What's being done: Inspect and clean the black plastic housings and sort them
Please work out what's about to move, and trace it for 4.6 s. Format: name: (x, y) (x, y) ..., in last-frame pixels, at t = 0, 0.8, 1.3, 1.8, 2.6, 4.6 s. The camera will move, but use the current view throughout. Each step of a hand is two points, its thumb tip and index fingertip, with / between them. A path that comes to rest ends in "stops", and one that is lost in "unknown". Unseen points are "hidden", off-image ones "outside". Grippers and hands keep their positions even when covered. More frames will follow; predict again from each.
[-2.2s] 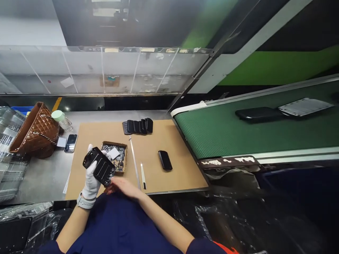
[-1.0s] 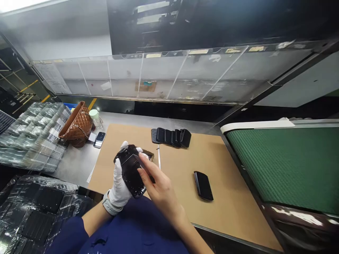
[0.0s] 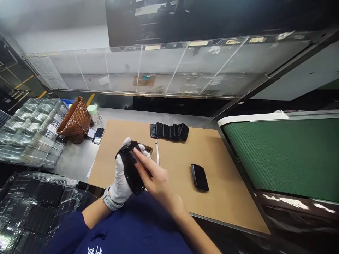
black ribbed plastic housing: (132, 167) (134, 172) (135, 171) (113, 165) (122, 155) (120, 140)
slim utility knife: (136, 159) (135, 162) (137, 157) (148, 171) (156, 183) (156, 183)
white square cleaning pad: (139, 152) (139, 152) (139, 152) (139, 152) (135, 145) (128, 146)
left hand: (118, 154)/(129, 142) (122, 158)/(131, 146) (118, 154)/(131, 144) (110, 155)/(113, 152) (127, 157)/(129, 153) (122, 147)/(125, 141)
right hand: (138, 166)/(132, 149) (137, 167)/(130, 149) (144, 161)/(135, 146) (161, 166)/(162, 163) (136, 149)/(135, 144) (125, 160)/(117, 151)

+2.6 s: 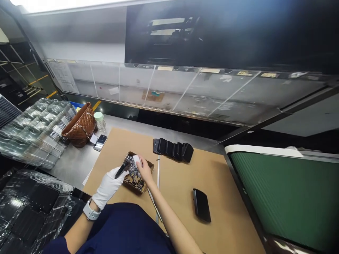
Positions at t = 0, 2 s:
black ribbed plastic housing: (122, 169) (122, 153)
left hand: (128, 172)/(130, 167) (124, 161)/(127, 155)
right hand: (137, 163)/(137, 157) (125, 174)/(119, 165)

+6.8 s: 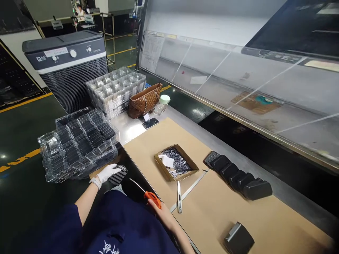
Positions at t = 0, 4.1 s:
black ribbed plastic housing: (239, 239) (226, 157)
left hand: (122, 170)/(120, 168) (204, 147)/(229, 161)
right hand: (148, 198)/(147, 207) (217, 179)/(206, 178)

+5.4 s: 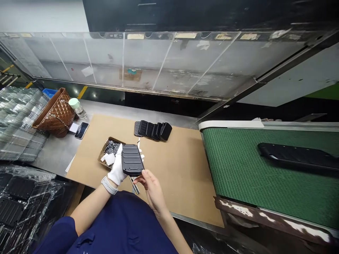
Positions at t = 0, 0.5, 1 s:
right hand: (142, 170)/(137, 175) (137, 173)/(134, 166) (137, 169)/(127, 163)

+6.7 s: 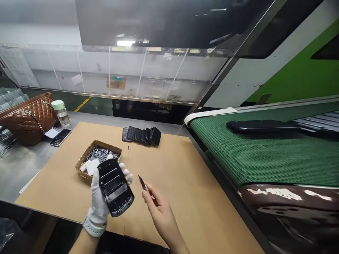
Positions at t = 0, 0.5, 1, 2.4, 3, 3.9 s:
black ribbed plastic housing: (115, 187) (128, 198) (131, 200) (126, 198) (127, 199) (115, 192)
slim utility knife: (146, 189) (136, 187) (136, 188) (128, 183) (136, 184) (159, 188)
left hand: (94, 170)/(111, 161) (116, 178)/(129, 171) (120, 177)/(131, 172) (112, 183)/(121, 173) (109, 177)/(123, 172) (119, 194)/(118, 185)
right hand: (143, 189)/(138, 179) (131, 186)/(126, 170) (134, 190)/(128, 173) (131, 186)/(123, 172) (139, 178)/(135, 177) (129, 173)/(124, 171)

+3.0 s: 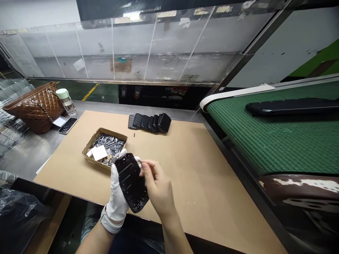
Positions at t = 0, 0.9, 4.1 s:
black ribbed plastic housing: (131, 183) (120, 176) (97, 174)
slim utility knife: (142, 169) (167, 175) (167, 175)
white square cleaning pad: (99, 152) (99, 152) (90, 164)
left hand: (113, 162)/(128, 158) (124, 178)/(123, 169) (98, 165)/(101, 167)
right hand: (145, 163)/(140, 163) (135, 159)/(130, 157) (86, 165)/(81, 162)

